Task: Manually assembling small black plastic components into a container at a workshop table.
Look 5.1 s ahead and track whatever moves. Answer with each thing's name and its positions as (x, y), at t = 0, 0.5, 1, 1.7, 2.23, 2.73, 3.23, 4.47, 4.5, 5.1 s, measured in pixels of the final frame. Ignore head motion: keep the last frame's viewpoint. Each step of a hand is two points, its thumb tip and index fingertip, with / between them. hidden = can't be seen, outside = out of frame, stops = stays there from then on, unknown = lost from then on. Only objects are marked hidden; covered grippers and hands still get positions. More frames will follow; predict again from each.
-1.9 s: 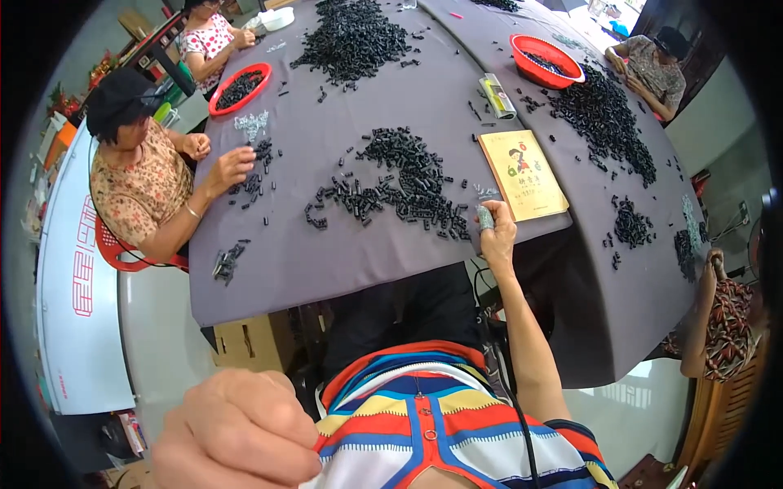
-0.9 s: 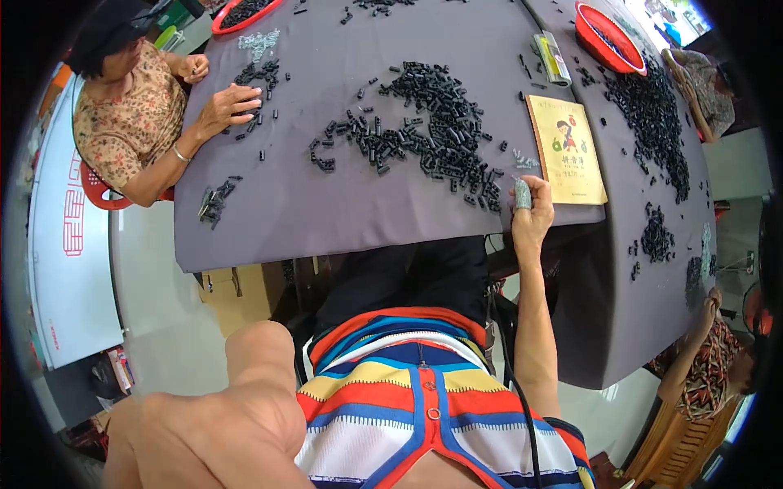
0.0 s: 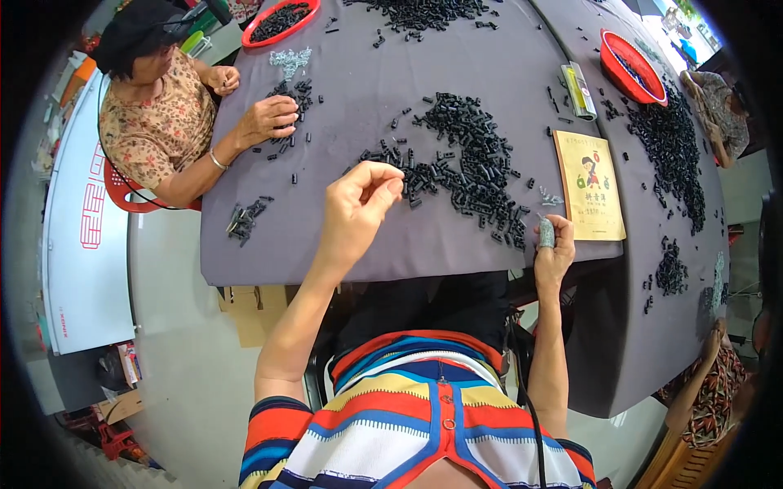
small black plastic housing: hidden hidden hidden (445, 206) (439, 223) (433, 224) (417, 216) (419, 208) stops
small black plastic insert: hidden hidden hidden hidden hidden hidden hidden (436, 198) (436, 203) (430, 213)
left hand: (396, 181)/(397, 178) (415, 155)/(406, 152) (414, 157)/(408, 153) (440, 203)/(441, 186) (430, 215)/(431, 212) (425, 217)/(426, 214) (409, 212)/(414, 207) (409, 205)/(412, 202) (409, 205)/(412, 202) (415, 211)/(415, 205)
right hand: (546, 225)/(547, 220) (543, 230)/(545, 223) (541, 229)/(544, 221) (469, 228)/(466, 213) (457, 237)/(452, 220) (448, 232)/(445, 223) (454, 181)/(451, 173) (448, 203)/(440, 193) (449, 211)/(442, 201) (436, 222)/(436, 216)

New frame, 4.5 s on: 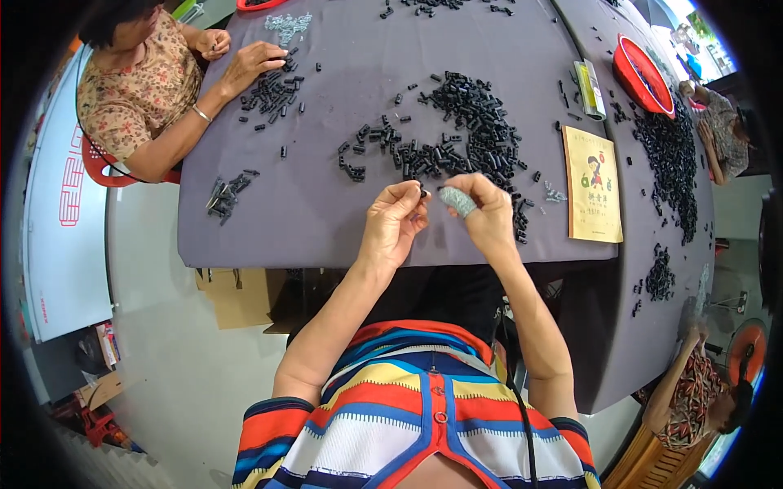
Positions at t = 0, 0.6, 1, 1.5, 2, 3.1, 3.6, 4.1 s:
small black plastic housing: (423, 192) (426, 195) (429, 198) (430, 197) (427, 198) (428, 212) (423, 210) hidden
small black plastic insert: (440, 188) (432, 198) (433, 201) (434, 200) (430, 202) hidden hidden hidden
left hand: (412, 188)/(414, 185) (418, 195)/(417, 189) (422, 199)/(421, 191) (422, 196)/(420, 188) (420, 194)/(419, 186) (424, 205)/(421, 189) (418, 201)/(421, 190) (425, 203)/(427, 208)
right hand: (453, 198)/(447, 187) (438, 208)/(439, 202) (440, 210)/(439, 204) (438, 206)/(438, 201) (429, 212)/(437, 206) (418, 221)/(426, 208) (469, 241)/(471, 219) (548, 218)/(546, 207)

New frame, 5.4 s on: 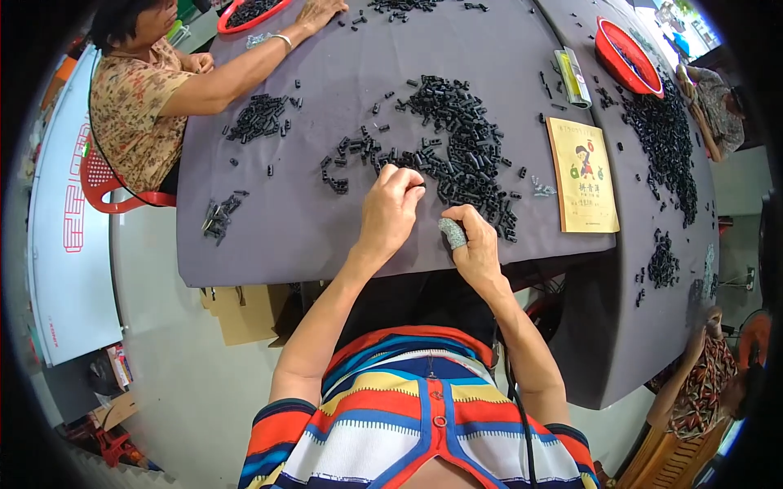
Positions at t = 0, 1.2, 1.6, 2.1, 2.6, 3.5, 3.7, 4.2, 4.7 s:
small black plastic housing: (422, 186) (420, 205) (421, 208) (418, 217) (390, 205) (387, 212) stops
left hand: (419, 188)/(417, 183) (415, 203)/(419, 195) (411, 203)/(416, 202) (415, 205)/(421, 211) (381, 200)/(389, 199) (378, 204)/(387, 203) (379, 204)/(388, 202) (377, 204)/(387, 201) (375, 201)/(380, 200)
right hand: (451, 228)/(449, 217) (430, 227)/(432, 205) (436, 223)/(436, 201) (432, 227)/(423, 216) (400, 212)/(401, 203) (383, 139)/(368, 141) (380, 139)/(371, 141) (373, 142)/(369, 141) (406, 182)/(408, 172)

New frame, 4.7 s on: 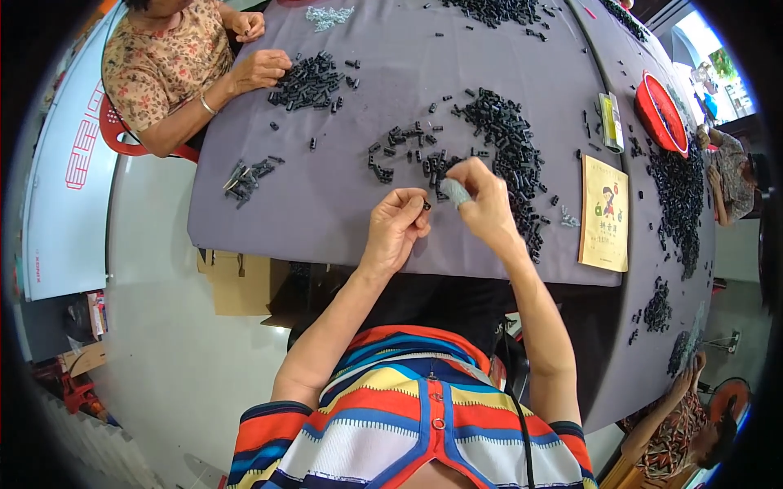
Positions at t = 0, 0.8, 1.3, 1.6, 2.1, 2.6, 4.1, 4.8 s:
small black plastic housing: (426, 205) (432, 208) (434, 207) (433, 205) (436, 206) (437, 211) (436, 207) (441, 220)
left hand: (418, 197)/(422, 198) (423, 196)/(425, 197) (424, 197)/(427, 197) (424, 196)/(426, 196) (427, 197)/(428, 197) (433, 201)/(433, 201) (431, 204)/(431, 195) (436, 212)/(437, 198)
right hand: (450, 186)/(455, 177) (444, 223)/(446, 210) (437, 224)/(438, 207) (445, 220)/(449, 207) (449, 222)/(447, 211) (448, 222)/(447, 219) (443, 219)/(444, 211) (430, 236)/(436, 210)

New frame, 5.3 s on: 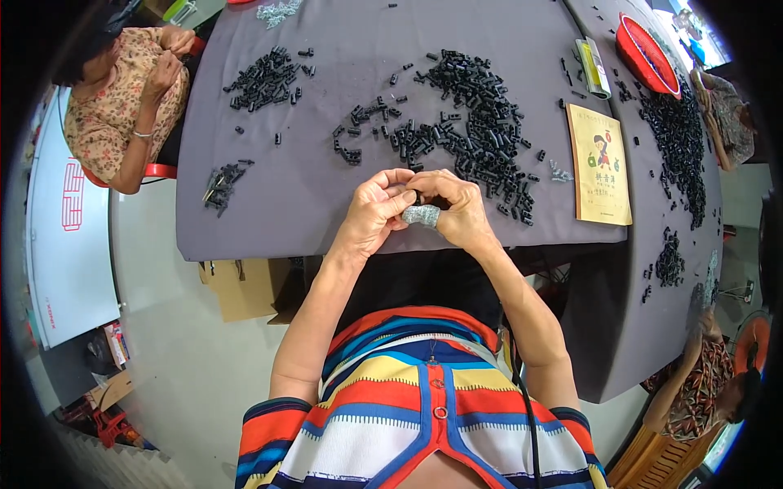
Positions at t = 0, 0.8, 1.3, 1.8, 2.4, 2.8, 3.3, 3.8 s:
small black plastic housing: (418, 197) (381, 197) (388, 204) stops
bunch of black plastic parts: (515, 198) (515, 198) (515, 198) (515, 198) (506, 180) (505, 170) (479, 150) (475, 140)
left hand: (412, 189)/(411, 175) (377, 178)/(389, 174) (385, 184)/(390, 175) stops
right hand: (410, 210)/(414, 190) (413, 196)/(412, 172) (422, 142)/(409, 127) (553, 211)/(553, 196) (500, 201)/(499, 182) (523, 194)/(540, 168) (486, 166)/(490, 141) (557, 170)/(554, 149)

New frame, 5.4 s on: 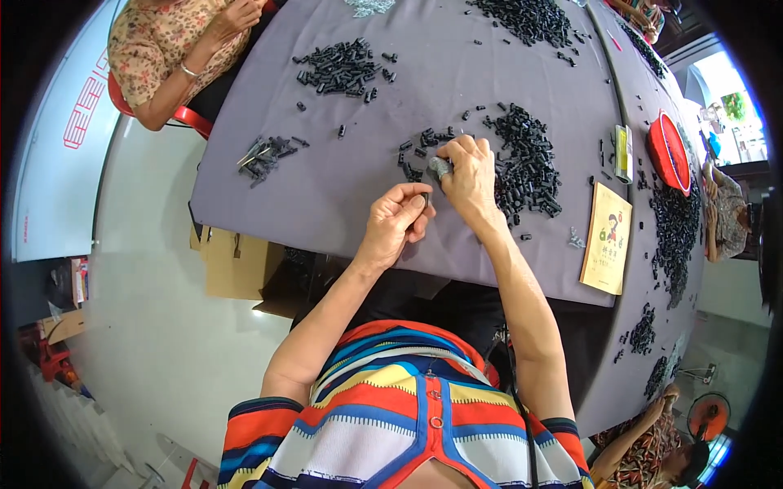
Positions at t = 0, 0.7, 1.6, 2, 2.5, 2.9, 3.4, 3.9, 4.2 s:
small black plastic housing: (426, 199) (467, 217) (465, 222) (466, 223) (470, 227) (467, 228) (473, 245) (473, 247) (459, 239)
left hand: (420, 198)/(427, 192) (462, 217)/(465, 209) (460, 218)/(457, 212) (461, 219)/(458, 213) (461, 220)/(461, 217) (462, 220)/(458, 208) (474, 240)/(468, 222) (473, 242)/(465, 225) (457, 231)/(462, 220)
right hand: (449, 166)/(444, 154) (480, 242)/(479, 224) (472, 239)/(472, 229) (470, 238)/(473, 230) (474, 245)/(475, 236) (473, 244)/(481, 223) (463, 260)/(474, 239) (466, 255)/(476, 243) (488, 264)/(496, 246)

